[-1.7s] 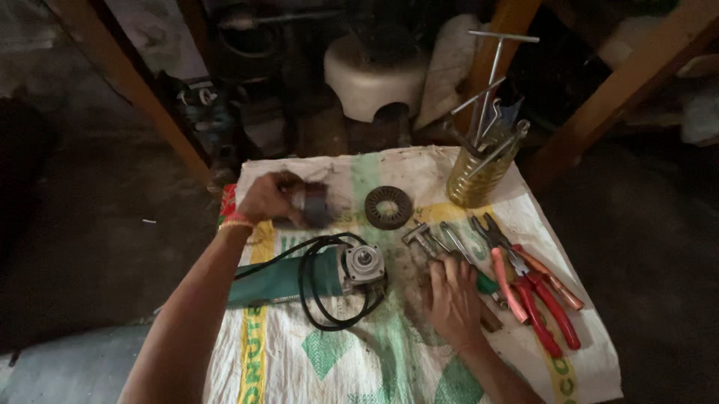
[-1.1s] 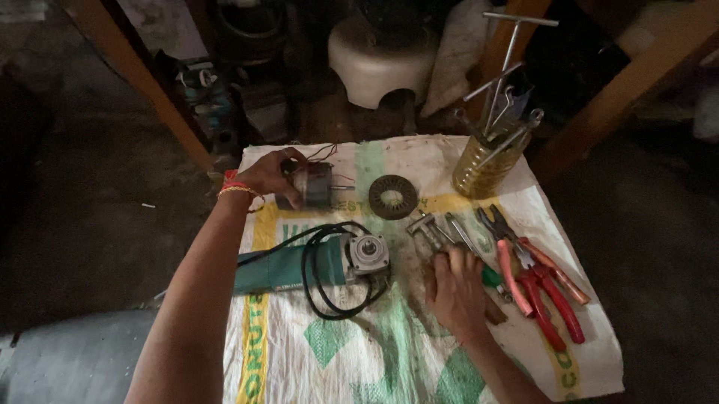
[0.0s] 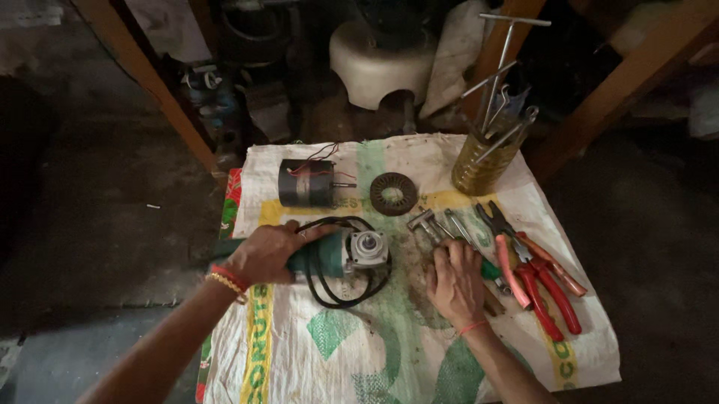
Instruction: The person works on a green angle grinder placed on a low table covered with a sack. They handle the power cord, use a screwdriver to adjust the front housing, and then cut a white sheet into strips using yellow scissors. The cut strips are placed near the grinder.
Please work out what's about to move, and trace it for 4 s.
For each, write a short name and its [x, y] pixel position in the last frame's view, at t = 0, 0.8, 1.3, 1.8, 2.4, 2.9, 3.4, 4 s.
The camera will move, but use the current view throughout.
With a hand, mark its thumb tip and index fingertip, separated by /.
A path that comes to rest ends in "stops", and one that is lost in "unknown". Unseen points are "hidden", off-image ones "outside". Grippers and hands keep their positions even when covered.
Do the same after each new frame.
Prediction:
slotted metal stator ring: [393, 193] [393, 193] [405, 199] [419, 278] stops
green angle grinder with black cord: [306, 255] [293, 237] stops
glossy white sheet: hidden hidden hidden hidden hidden hidden [217, 377] [208, 400]
yellow-handled scissors: hidden hidden hidden hidden hidden hidden [68, 288] [282, 336]
left hand: [295, 278]/[335, 220] [313, 185]/[301, 135] [320, 203]/[326, 165] [383, 323]/[376, 281] [415, 362]/[395, 328] [414, 381]/[398, 343] [416, 382]/[399, 343] [339, 358]/[298, 336]
right hand: [430, 268]/[436, 254] [388, 202]/[403, 155] [394, 228]/[390, 175] [455, 274]/[469, 237] [486, 274]/[497, 266] [494, 277]/[500, 269] [493, 275]/[498, 270] [489, 275]/[495, 270]

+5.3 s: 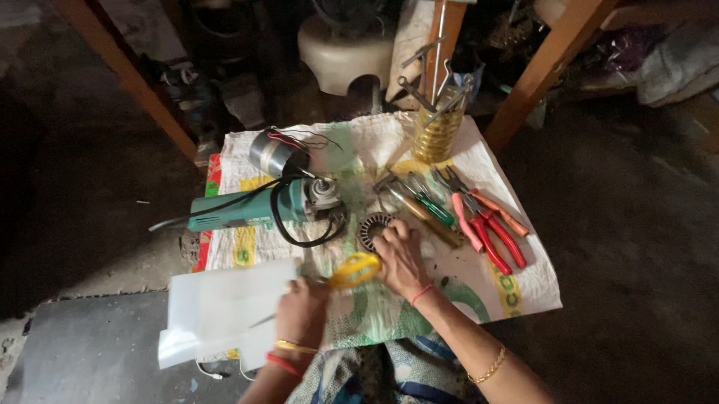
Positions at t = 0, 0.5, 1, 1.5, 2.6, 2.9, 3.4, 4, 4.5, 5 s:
slotted metal stator ring: [379, 232] [369, 194] [348, 199] [360, 200] [355, 204] stops
glossy white sheet: [234, 314] [228, 298] [229, 299] [239, 296] [279, 302] [311, 301] [307, 251] [327, 171] [322, 165] [362, 171]
yellow-handled scissors: [328, 285] [334, 289] [337, 289] [337, 289] [368, 298] [397, 291] [414, 269] [430, 232] [396, 262] [420, 282]
left hand: [310, 294]/[314, 290] [327, 301]/[330, 286] [327, 299]/[327, 281] [332, 295]/[334, 279] [265, 358]/[272, 268] [283, 338]/[285, 270] [263, 239]/[276, 227] [250, 178]/[189, 158] [365, 215]/[367, 207] [394, 220]/[388, 209]
right hand: [377, 258]/[376, 244] [373, 214]/[375, 212] [344, 217]/[355, 212] [354, 226]/[357, 215] [384, 307]/[380, 281] [417, 291]/[411, 279] [438, 285]/[431, 276] [453, 251]/[454, 252] [431, 289]/[405, 285] [430, 331]/[405, 310]

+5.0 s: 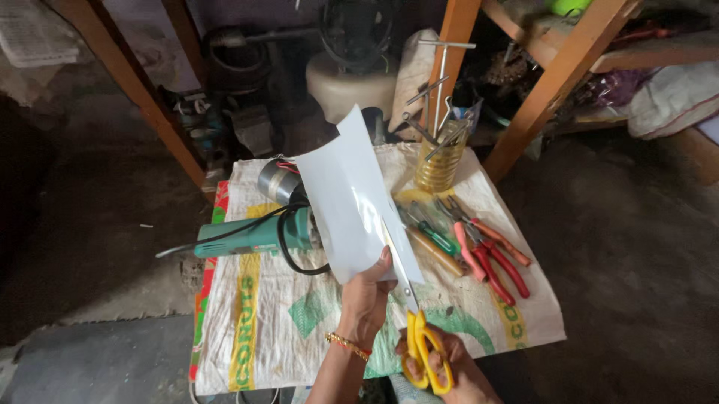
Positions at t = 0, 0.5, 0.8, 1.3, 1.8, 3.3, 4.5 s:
glossy white sheet: [357, 202] [370, 176] [408, 174] [383, 179] [225, 141] [428, 258] [348, 184]
yellow-handled scissors: [413, 309] [409, 301] [412, 315] [439, 313] [447, 395] hidden [422, 250]
left hand: [387, 248]/[382, 237] [370, 223]/[375, 212] [367, 219]/[385, 210] [342, 208]/[351, 212] [227, 160]/[241, 179] [397, 258]/[398, 256] [357, 227]/[351, 224]
right hand: [424, 360]/[399, 337] [464, 369]/[390, 328] [444, 354]/[381, 347] [531, 361]/[415, 350] [497, 384]/[416, 354] [415, 295]/[420, 275] [419, 260]/[433, 238]

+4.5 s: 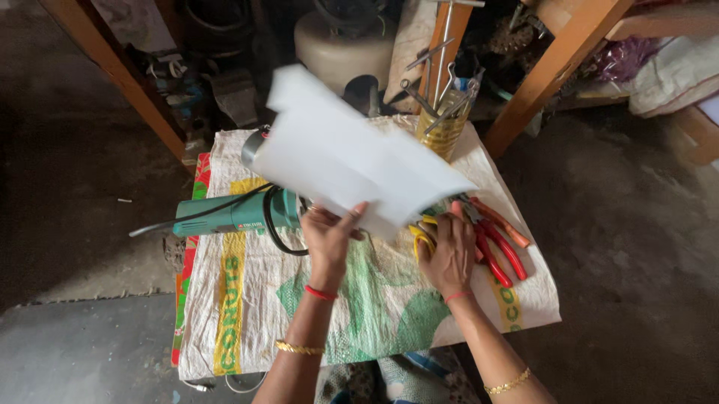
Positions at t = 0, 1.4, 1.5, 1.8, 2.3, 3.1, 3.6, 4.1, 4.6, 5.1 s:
glossy white sheet: [351, 159] [380, 148] [386, 147] [373, 142] [377, 142] [374, 141] [377, 142] [377, 142] stops
yellow-handled scissors: [427, 230] [403, 248] stops
left hand: [359, 205]/[352, 203] [347, 190]/[346, 169] [344, 196]/[345, 171] [340, 202]/[337, 190] [337, 199]/[333, 182] [337, 199]/[334, 183] [337, 199]/[335, 181] [338, 199]/[336, 182] [338, 199]/[336, 181] [342, 204]/[341, 188]
right hand: [422, 241]/[439, 218] [360, 208]/[360, 205] [363, 206]/[362, 201] [358, 205]/[363, 200] [364, 209]/[358, 208] [365, 207]/[361, 206] [368, 209]/[365, 208] [370, 209]/[367, 209] [370, 209]/[366, 209] [379, 215]/[371, 213]

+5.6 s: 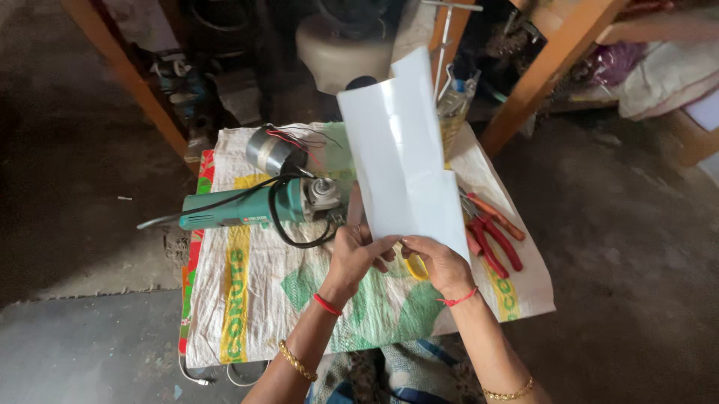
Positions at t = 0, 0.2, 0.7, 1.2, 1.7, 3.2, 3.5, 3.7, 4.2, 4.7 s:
glossy white sheet: [402, 160] [400, 179] [414, 189] [390, 162] [368, 169] [397, 162] [402, 161] [400, 159] [406, 161] [406, 160]
yellow-handled scissors: [417, 264] [417, 264] [417, 264] [432, 251] [441, 250] [438, 307] stops
left hand: [395, 236]/[394, 244] [402, 248]/[401, 249] [412, 259]/[413, 258] [400, 236]/[400, 240] [385, 239]/[381, 236] [397, 239]/[397, 238] stops
right hand: [410, 240]/[409, 228] [417, 252]/[417, 241] [427, 259]/[421, 255] [422, 262]/[424, 243] [429, 249]/[424, 225] [444, 323]/[419, 314] [445, 326]/[421, 314] [440, 327]/[418, 312] [434, 327]/[420, 313] [434, 330]/[425, 307]

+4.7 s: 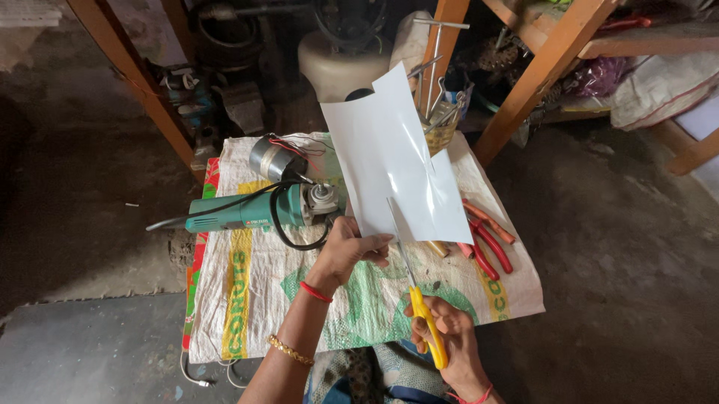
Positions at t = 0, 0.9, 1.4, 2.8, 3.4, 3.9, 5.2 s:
glossy white sheet: [393, 163] [409, 172] [409, 175] [414, 187] [406, 191] [413, 202] [416, 208]
left hand: [388, 237]/[389, 237] [388, 222]/[386, 230] [387, 222]/[388, 229] [389, 213]/[386, 228] [382, 215]/[387, 217] [380, 210]/[381, 210] [382, 215]/[386, 210]
right hand: [417, 320]/[411, 300] [421, 313]/[398, 307] [413, 316]/[409, 317] [420, 310]/[404, 309] [408, 309]/[408, 312] [413, 305]/[396, 301] [405, 299]/[399, 307]

